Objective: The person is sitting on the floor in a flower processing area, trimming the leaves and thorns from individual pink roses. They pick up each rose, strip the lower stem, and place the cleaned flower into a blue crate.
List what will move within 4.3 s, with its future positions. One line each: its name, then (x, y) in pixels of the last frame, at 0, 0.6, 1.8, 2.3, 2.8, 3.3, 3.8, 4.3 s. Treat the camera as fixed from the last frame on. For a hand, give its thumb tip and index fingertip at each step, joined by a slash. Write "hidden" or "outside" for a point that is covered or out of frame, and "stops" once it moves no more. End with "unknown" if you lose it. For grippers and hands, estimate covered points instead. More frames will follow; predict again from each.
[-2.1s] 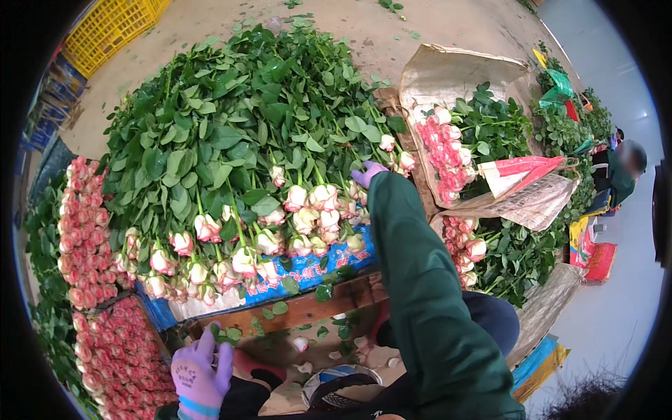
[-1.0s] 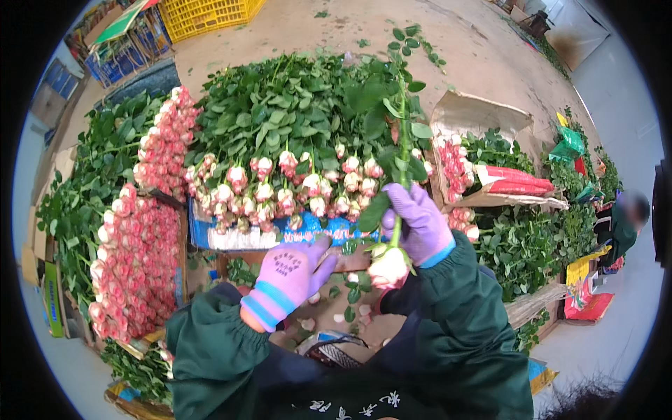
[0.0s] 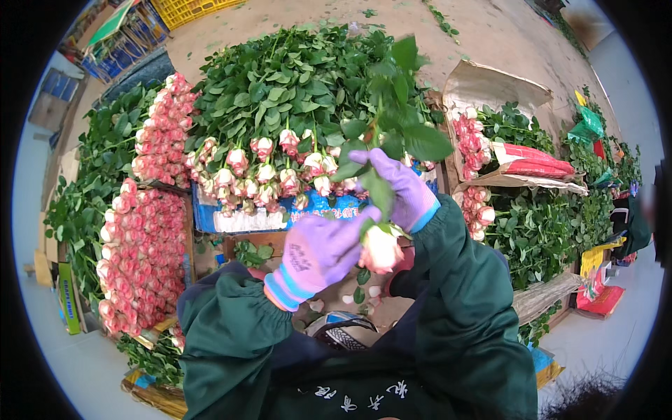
pink and white rose with leafy stem: (386, 157) (337, 168) (308, 258) (314, 258) (243, 116) (105, 151) hidden hidden
pink and white rose with leafy stem: hidden hidden (390, 191) (390, 191) (392, 189) (394, 187) (396, 186) (408, 160)
left hand: (360, 250)/(375, 209) (363, 287)/(370, 263) (345, 297)/(353, 273) (344, 302)/(347, 281) (284, 199)/(276, 192) (128, 144)/(130, 161) (154, 140)/(141, 133) (310, 240)/(297, 236)
right hand: (371, 160)/(348, 161) (416, 236)/(418, 224) (363, 258)/(367, 257) (366, 257)/(370, 255) (255, 193)/(253, 148) (358, 190)/(362, 163) (401, 204)/(409, 202) (392, 179)/(389, 185)

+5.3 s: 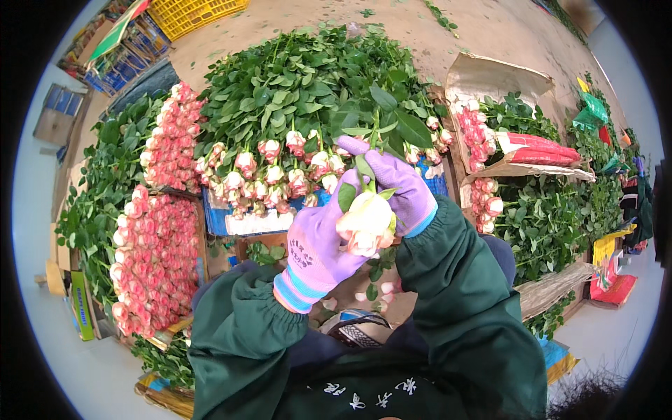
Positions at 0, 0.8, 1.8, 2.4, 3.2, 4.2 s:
pink and white rose with leafy stem: (373, 157) (398, 133) (344, 238) (347, 258) (364, 206) (539, 251)
left hand: (377, 238)/(355, 169) (384, 303)/(401, 268) (367, 297)/(380, 271) (366, 295)/(373, 279) (359, 303)/(365, 278) (355, 255)/(361, 221)
right hand: (375, 151)/(343, 143) (412, 216)/(411, 207) (445, 247)/(448, 244) (417, 257)/(418, 255) (451, 224)/(452, 217) (521, 223)/(526, 237)

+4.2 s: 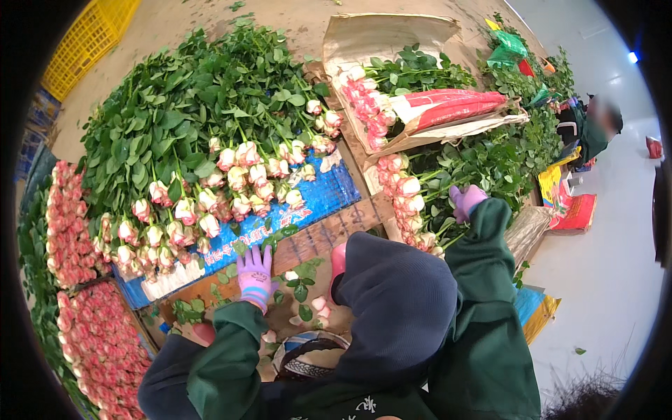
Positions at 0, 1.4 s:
left hand: (274, 281)/(265, 245) (271, 287)/(264, 259)
right hand: (448, 190)/(459, 203) (293, 134)/(307, 119)

